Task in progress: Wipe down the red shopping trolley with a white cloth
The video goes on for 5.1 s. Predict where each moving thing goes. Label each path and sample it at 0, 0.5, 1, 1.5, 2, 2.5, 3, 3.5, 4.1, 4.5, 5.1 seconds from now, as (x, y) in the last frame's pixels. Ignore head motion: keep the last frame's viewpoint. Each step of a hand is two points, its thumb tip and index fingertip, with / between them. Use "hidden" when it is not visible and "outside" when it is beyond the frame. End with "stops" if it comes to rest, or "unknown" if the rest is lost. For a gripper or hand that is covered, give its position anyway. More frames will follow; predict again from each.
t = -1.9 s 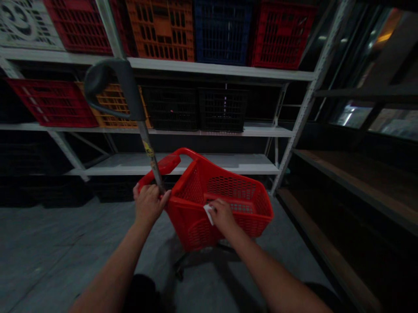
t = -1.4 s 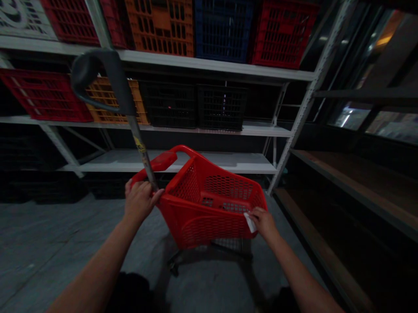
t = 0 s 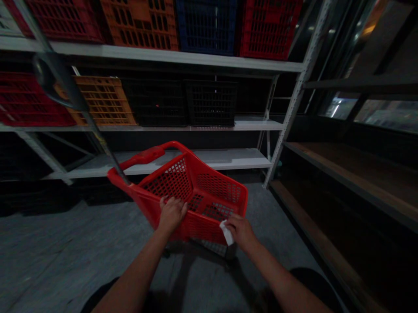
white cloth: (227, 232) (219, 238) (220, 242) (219, 236) (221, 239) (229, 226) (238, 222) (232, 222) (225, 218) (222, 221) (218, 229)
left hand: (187, 204)/(186, 207) (180, 205)/(179, 209) (205, 217)/(204, 221) (204, 219)/(204, 225) (206, 223)/(207, 231) (204, 229)/(205, 238) (200, 233)/(199, 242) (189, 228)/(188, 235) (211, 234)/(206, 238) (207, 235)/(201, 244) (199, 237)/(193, 248)
right hand: (228, 225)/(224, 227) (219, 232)/(215, 234) (221, 236)/(216, 237) (222, 228)/(218, 229) (224, 231)/(221, 233) (233, 221)/(229, 222) (241, 217)/(238, 218) (235, 217)/(231, 219) (231, 215)/(226, 216) (225, 217)/(222, 218) (222, 223)/(222, 222)

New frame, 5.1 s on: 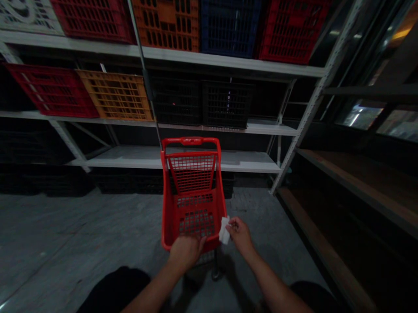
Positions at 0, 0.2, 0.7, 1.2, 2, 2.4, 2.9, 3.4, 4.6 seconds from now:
red shopping trolley: (193, 197) (193, 197) (191, 200) (188, 202) (183, 197) (185, 200) (192, 204) (202, 198) (210, 198)
white cloth: (224, 230) (225, 210) (217, 214) (210, 224) (202, 213) (206, 224) (212, 212) (224, 203) (200, 229)
left hand: (205, 236)/(198, 246) (203, 238)/(195, 248) (191, 247)/(184, 255) (180, 252)/(172, 259) (199, 225)/(193, 232) (206, 237)/(202, 239) (196, 248)/(192, 251) (194, 241)/(189, 246) (192, 239)/(189, 244)
right hand: (228, 224)/(229, 223) (228, 208)/(226, 209) (220, 212)/(222, 212) (213, 220)/(212, 219) (204, 208)/(200, 207) (206, 221)/(201, 219) (214, 209)/(208, 209) (226, 201)/(220, 199) (207, 229)/(199, 223)

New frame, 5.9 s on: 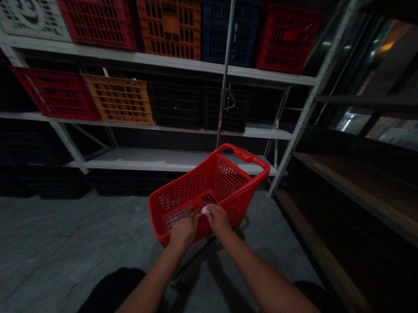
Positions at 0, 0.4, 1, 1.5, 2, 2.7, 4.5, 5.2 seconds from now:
red shopping trolley: (206, 197) (207, 198) (203, 201) (197, 201) stops
white cloth: (205, 210) (239, 192) (244, 195) (242, 195) (245, 197) (267, 190) (250, 184) (258, 190)
left hand: (196, 216)/(194, 217) (191, 215)/(185, 218) (179, 217)/(171, 221) (203, 210)/(198, 208) (211, 206)/(203, 207) (208, 206)/(201, 208) (229, 202)/(221, 208) (225, 202)/(219, 208)
right hand: (209, 213)/(203, 209) (243, 193)/(238, 189) (253, 197)/(245, 191) (246, 199)/(242, 196) (254, 199)/(247, 196) (275, 197)/(270, 191) (256, 184)/(253, 188) (267, 193)/(259, 191)

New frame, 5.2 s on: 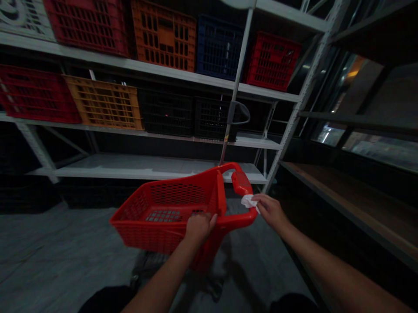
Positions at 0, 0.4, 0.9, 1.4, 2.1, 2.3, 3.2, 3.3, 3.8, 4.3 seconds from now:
red shopping trolley: (185, 214) (185, 215) (185, 215) (185, 215) (186, 211) (186, 211) (190, 211) (190, 211) (187, 210) (193, 208)
white cloth: (249, 202) (257, 199) (249, 192) (244, 205) (233, 197) (224, 212) (228, 190) (218, 198) (211, 206) (222, 196)
left hand: (215, 214)/(209, 221) (214, 215)/(208, 221) (209, 217)/(204, 225) (205, 218)/(202, 226) (208, 223)/(206, 223) (223, 240)/(207, 238) (219, 241)/(205, 238) (219, 241)/(205, 238) (215, 240)/(201, 239) (210, 240)/(198, 237)
right hand: (257, 204)/(250, 203) (260, 205)/(256, 201) (250, 198)/(251, 200) (247, 208)/(241, 207) (240, 211)/(233, 201) (235, 221)/(227, 211) (236, 190)/(229, 191) (227, 194)/(221, 197) (218, 200)/(215, 206) (232, 192)/(229, 196)

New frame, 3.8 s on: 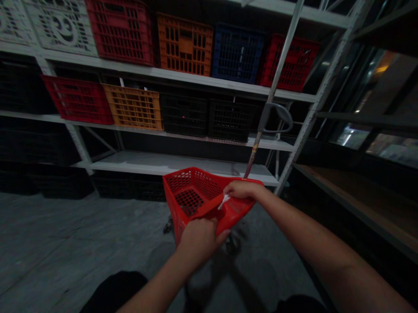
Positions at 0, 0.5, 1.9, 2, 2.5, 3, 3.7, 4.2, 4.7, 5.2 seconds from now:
red shopping trolley: (202, 202) (208, 200) (214, 199) stops
white cloth: (224, 201) (234, 192) (238, 200) (256, 197) (247, 195) (244, 193) (253, 198) (246, 205) (255, 209) (232, 196)
left hand: (228, 230)/(215, 229) (223, 230)/(212, 227) (217, 202)/(205, 207) (216, 203)/(204, 206) (214, 204)/(203, 208) (211, 206)/(200, 211) (202, 202)/(192, 209) (199, 200)/(189, 205) (191, 195)/(185, 197) (196, 195)/(186, 197)
right hand: (230, 195)/(227, 201) (243, 190)/(240, 193) (244, 207)/(239, 203) (255, 203)/(250, 199) (250, 194)/(246, 191) (246, 194)/(242, 195) (257, 201)/(252, 201) (250, 220)/(241, 211) (255, 216)/(252, 211) (232, 197)/(231, 201)

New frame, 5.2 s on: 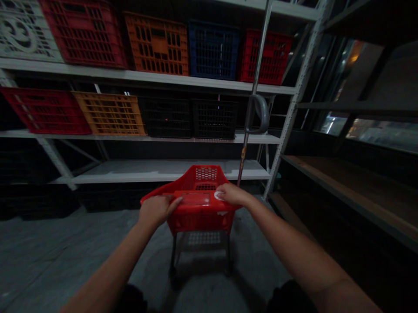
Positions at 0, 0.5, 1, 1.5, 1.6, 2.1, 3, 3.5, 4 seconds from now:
red shopping trolley: (201, 202) (200, 200) (197, 199) (194, 197) (193, 197) (192, 198) (192, 203) stops
white cloth: (219, 195) (237, 198) (232, 208) (225, 208) (225, 201) (213, 208) (208, 212) (203, 209) (199, 212)
left hand: (181, 198)/(173, 202) (176, 197)/(171, 199) (207, 211)/(209, 207) (214, 209)/(213, 213) (212, 209)/(211, 213) (202, 213)/(203, 218) (188, 216)/(190, 221) (186, 215)/(183, 216) (183, 218)/(175, 225)
right hand: (219, 196)/(218, 200) (242, 199)/(236, 197) (237, 211)/(234, 209) (228, 209)/(227, 208) (228, 206)/(226, 204) (220, 211)/(211, 206) (211, 225)/(202, 218) (209, 210)/(202, 204) (202, 217)/(194, 211)

